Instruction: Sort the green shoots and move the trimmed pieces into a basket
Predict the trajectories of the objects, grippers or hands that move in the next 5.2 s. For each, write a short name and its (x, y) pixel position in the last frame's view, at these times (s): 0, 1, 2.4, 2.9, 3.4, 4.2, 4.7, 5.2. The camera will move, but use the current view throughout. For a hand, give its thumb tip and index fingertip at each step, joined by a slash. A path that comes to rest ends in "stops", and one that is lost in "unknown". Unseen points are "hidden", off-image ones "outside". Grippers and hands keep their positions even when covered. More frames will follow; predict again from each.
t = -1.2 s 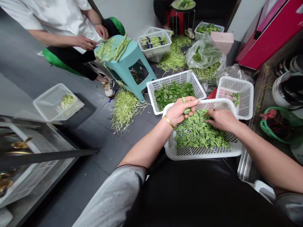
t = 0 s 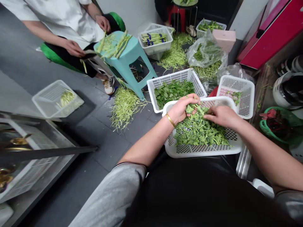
bunch of trimmed green shoots: (191, 109) (197, 106) (202, 111) (190, 105) (198, 111) (193, 106) (190, 109) (197, 109)
left hand: (202, 101)/(197, 103) (212, 106)/(201, 108) (216, 120)/(206, 114) (204, 101)/(193, 101) (210, 120)/(198, 115) (211, 98)/(195, 100) (202, 106)/(195, 103) (212, 118)/(206, 112)
right hand: (203, 115)/(207, 116) (206, 103)/(208, 110) (209, 115)/(215, 120) (200, 120)/(200, 121) (206, 113)/(206, 116) (203, 104)/(199, 109) (195, 124)/(198, 125) (201, 113)/(207, 115)

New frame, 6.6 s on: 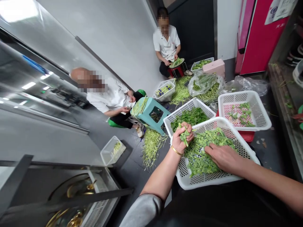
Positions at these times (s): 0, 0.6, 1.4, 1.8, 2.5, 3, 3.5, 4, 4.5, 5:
bunch of trimmed green shoots: (184, 135) (229, 101) (232, 111) stops
bunch of trimmed green shoots: hidden hidden hidden hidden hidden hidden (192, 141) (189, 139) (185, 137) (184, 135)
left hand: (188, 128)/(185, 130) (238, 94)/(225, 92) (197, 120)/(196, 120) (198, 116)/(199, 117) (206, 147)/(199, 146) (202, 141)/(198, 142) (197, 124)/(198, 136) (208, 144)/(199, 142) (193, 125)/(189, 134) (191, 123)/(187, 132)
right hand: (215, 154)/(209, 155) (210, 163)/(208, 165) (220, 144)/(216, 140) (221, 147)/(223, 149) (207, 142)/(215, 143) (202, 133)/(213, 131) (199, 134)/(200, 130) (208, 139)/(211, 141) (211, 146)/(213, 147) (212, 153)/(215, 153)

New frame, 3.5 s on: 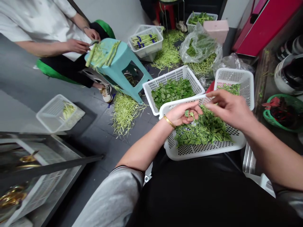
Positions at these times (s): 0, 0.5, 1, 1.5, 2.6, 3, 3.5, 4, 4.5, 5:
bunch of trimmed green shoots: (190, 115) (188, 112) (185, 110) (184, 107) (183, 112) (201, 111) (198, 114) (185, 106) (189, 110) (190, 111)
left hand: (202, 96)/(200, 110) (214, 121)/(200, 118) (200, 96)/(191, 107) (198, 93)/(189, 104) (201, 103)/(192, 108) (212, 122)/(203, 119) (213, 119)/(203, 117) (192, 101)/(187, 107) (203, 108)/(198, 108) (209, 105)/(196, 107)
right hand: (202, 108)/(202, 104) (208, 116)/(209, 118) (207, 122)/(208, 123) (203, 129)/(205, 129) (207, 121)/(207, 121) (207, 115)/(208, 116) (214, 117)/(215, 119) (218, 128)/(217, 130) (219, 125)/(217, 127) (203, 126)/(208, 126)

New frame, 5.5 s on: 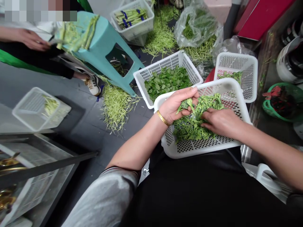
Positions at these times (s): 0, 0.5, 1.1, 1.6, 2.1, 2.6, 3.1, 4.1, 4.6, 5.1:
bunch of trimmed green shoots: (187, 105) (191, 102) (196, 111) (187, 106) (188, 111) (189, 105) (196, 109) (184, 97) (188, 101) (191, 107)
left hand: (207, 87)/(194, 96) (208, 90)/(195, 94) (219, 104)/(203, 107) (204, 102)/(197, 101) (215, 101)/(198, 105) (212, 94)/(197, 98) (218, 119)/(206, 113) (203, 86)/(195, 94) (209, 100)/(198, 104) (209, 109)/(200, 107)
right hand: (206, 119)/(207, 120) (201, 111)/(203, 112) (209, 104)/(211, 109) (224, 117)/(224, 121) (220, 118)/(223, 120) (206, 123)/(208, 118) (208, 110)/(213, 111) (196, 119)/(197, 116) (205, 100)/(203, 99) (196, 112)/(205, 115)

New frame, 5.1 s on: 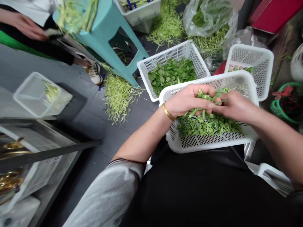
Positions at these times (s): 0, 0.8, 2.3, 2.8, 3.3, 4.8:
large white perforated basket of shoots: (209, 113) (209, 113) hidden hidden (254, 116) (219, 119)
small bunch of green shoots: hidden hidden hidden hidden (208, 70) (217, 90)
left hand: (224, 104)/(212, 101) (229, 112)/(207, 104) (175, 105)/(175, 105) (180, 105)/(178, 105) (207, 71)/(209, 70) (224, 97)/(219, 91)
right hand: (206, 107)/(215, 111) (238, 88)/(243, 95) unknown

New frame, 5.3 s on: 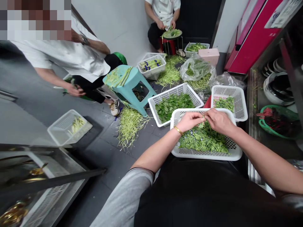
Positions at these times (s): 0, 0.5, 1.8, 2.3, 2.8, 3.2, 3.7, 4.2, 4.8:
small bunch of green shoots: (203, 118) hidden (200, 122) (180, 109) (194, 115) (180, 111) (191, 112) (192, 114) (187, 116)
left hand: (208, 121)/(203, 123) (190, 107)/(190, 110) (214, 123)/(203, 125) (183, 96)/(183, 105) (209, 120)/(200, 120) (182, 96)/(180, 107) (198, 105)/(191, 109) (202, 109)/(198, 111) (192, 106)/(190, 110)
right hand: (205, 115)/(204, 117) (200, 128)/(199, 127) (205, 121)/(205, 126) (204, 122)/(203, 122) (204, 120)/(207, 121) (199, 126)/(201, 127) (197, 118)/(198, 116) (202, 114)/(203, 115) (201, 125)/(201, 126)

